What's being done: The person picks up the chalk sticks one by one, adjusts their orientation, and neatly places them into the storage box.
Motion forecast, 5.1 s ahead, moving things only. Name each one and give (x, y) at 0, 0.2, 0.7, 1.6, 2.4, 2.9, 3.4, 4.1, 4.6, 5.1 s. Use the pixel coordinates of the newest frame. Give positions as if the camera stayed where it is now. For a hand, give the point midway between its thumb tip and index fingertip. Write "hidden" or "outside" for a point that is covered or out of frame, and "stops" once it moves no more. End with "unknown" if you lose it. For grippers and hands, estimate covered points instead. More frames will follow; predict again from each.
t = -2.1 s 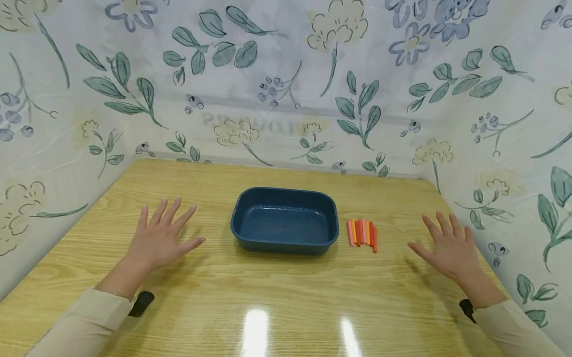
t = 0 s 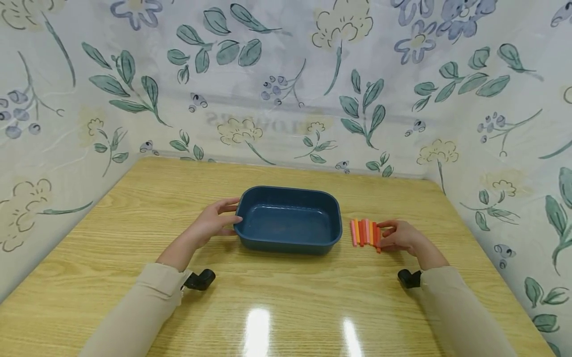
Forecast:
orange-red chalk stick: (379, 240) (379, 240) (383, 235) (359, 206) (330, 191) (305, 188) (284, 190) (263, 203) (261, 215) (263, 220)
right hand: (360, 234) (361, 234) (365, 225) (345, 197) (315, 184) (291, 182) (270, 187) (250, 202) (249, 214) (252, 212)

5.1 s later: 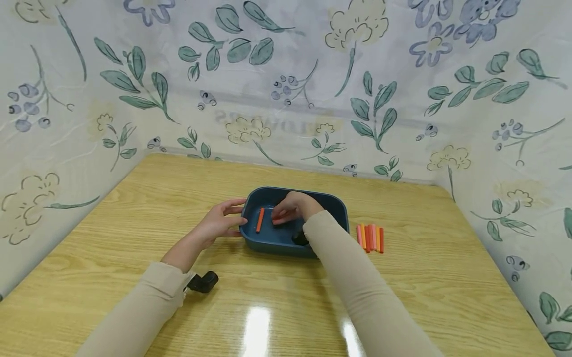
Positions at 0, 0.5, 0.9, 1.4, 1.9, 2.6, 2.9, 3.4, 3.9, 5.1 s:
orange-red chalk stick: (382, 240) (382, 240) (382, 240) (382, 240) (382, 240) (382, 240) (382, 240) (383, 239) (379, 232) (346, 207)
right hand: (258, 213) (263, 195) (278, 190) (302, 195) (339, 203) (364, 220) (367, 228) (365, 235) (363, 222) (332, 199)

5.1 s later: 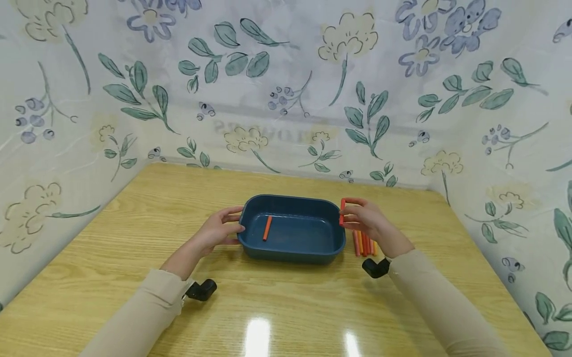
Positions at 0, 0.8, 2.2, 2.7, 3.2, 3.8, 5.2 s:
orange-red chalk stick: (342, 211) (314, 205) (278, 215) (274, 225) stops
right hand: (328, 204) (300, 199) (263, 214) (261, 222) (261, 216) (263, 194) (339, 222)

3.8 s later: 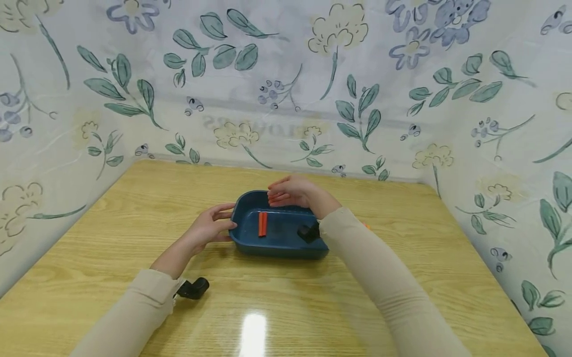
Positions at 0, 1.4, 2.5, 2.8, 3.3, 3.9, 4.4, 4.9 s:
yellow chalk stick: (367, 238) (367, 238) (367, 238) (368, 235) (370, 232) (360, 219) (345, 204) (323, 195)
right hand: (254, 191) (331, 218) (352, 231) (350, 232) (354, 223) (348, 212) (331, 200) (310, 191)

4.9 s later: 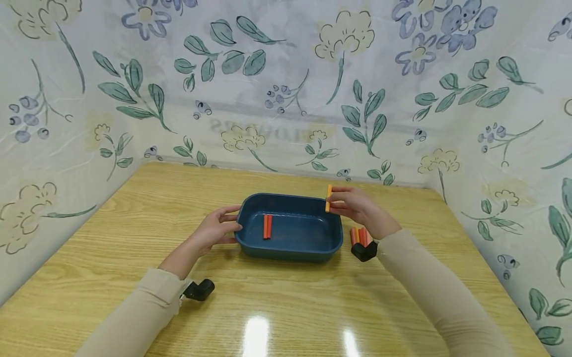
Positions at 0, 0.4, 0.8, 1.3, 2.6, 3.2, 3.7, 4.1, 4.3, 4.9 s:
yellow chalk stick: (329, 197) (313, 196) (297, 199) (281, 209) (274, 227) stops
right hand: (315, 194) (298, 193) (283, 198) (266, 207) (268, 204) (300, 206) (331, 217) (348, 224) (352, 228) (354, 233)

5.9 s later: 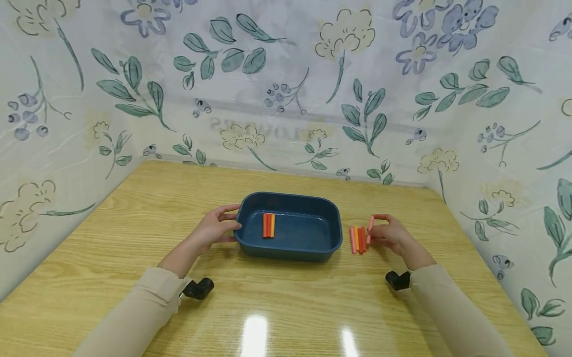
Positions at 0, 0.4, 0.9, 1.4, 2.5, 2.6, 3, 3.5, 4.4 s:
pink chalk stick: (370, 229) (364, 221) (350, 209) (333, 195) (283, 204) (281, 208) (279, 217) (276, 225) (277, 225)
right hand: (355, 221) (351, 214) (335, 205) (319, 192) (268, 204) (266, 207) (264, 218) (265, 222) (278, 198)

